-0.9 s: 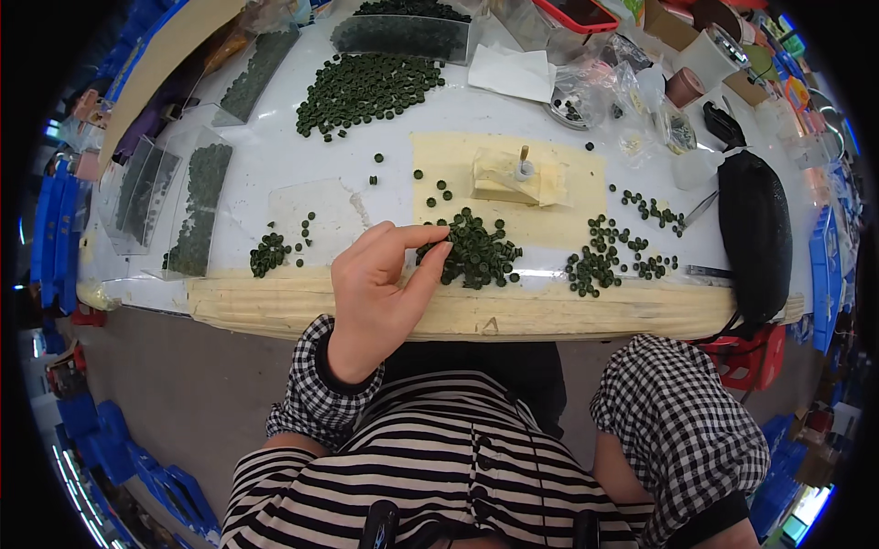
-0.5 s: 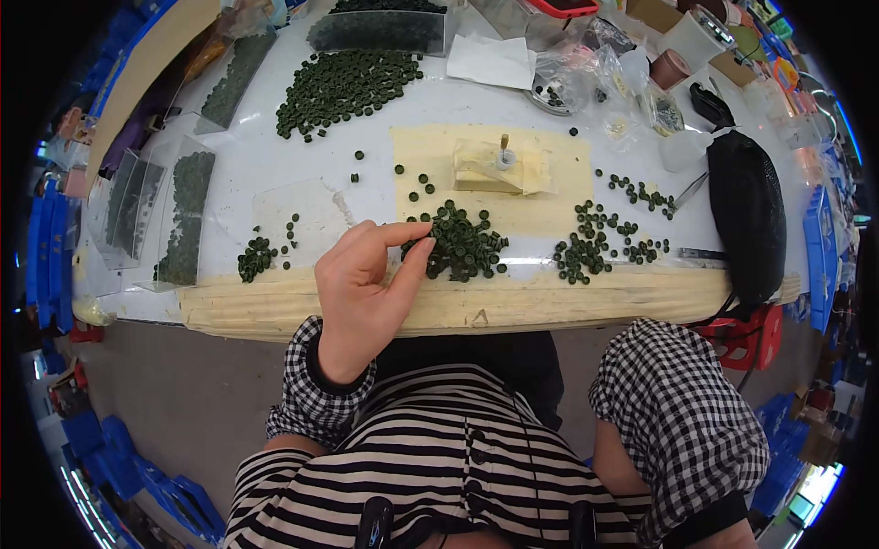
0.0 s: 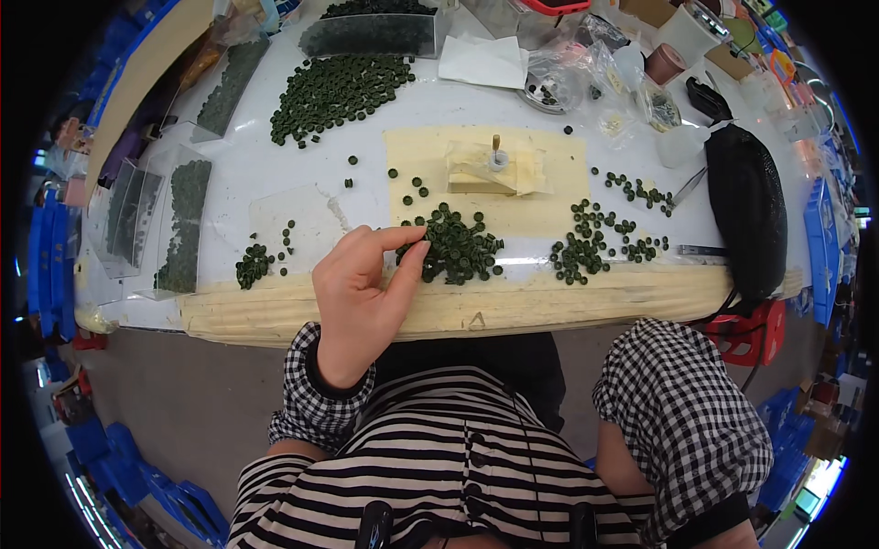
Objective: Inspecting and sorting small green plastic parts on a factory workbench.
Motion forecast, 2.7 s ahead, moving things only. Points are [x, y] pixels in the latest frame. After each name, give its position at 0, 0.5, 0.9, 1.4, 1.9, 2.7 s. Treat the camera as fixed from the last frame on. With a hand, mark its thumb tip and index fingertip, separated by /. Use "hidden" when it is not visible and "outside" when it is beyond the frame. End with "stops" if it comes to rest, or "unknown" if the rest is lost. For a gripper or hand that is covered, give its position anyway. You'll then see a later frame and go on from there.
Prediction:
small green plastic part: hidden hidden [386, 282] [385, 269] [422, 276] [475, 287]
left hand: [415, 251]/[413, 235] [355, 232]/[367, 222] [367, 275]/[378, 234] [360, 272]/[388, 241] [395, 271]/[426, 268] [455, 286]/[474, 271]

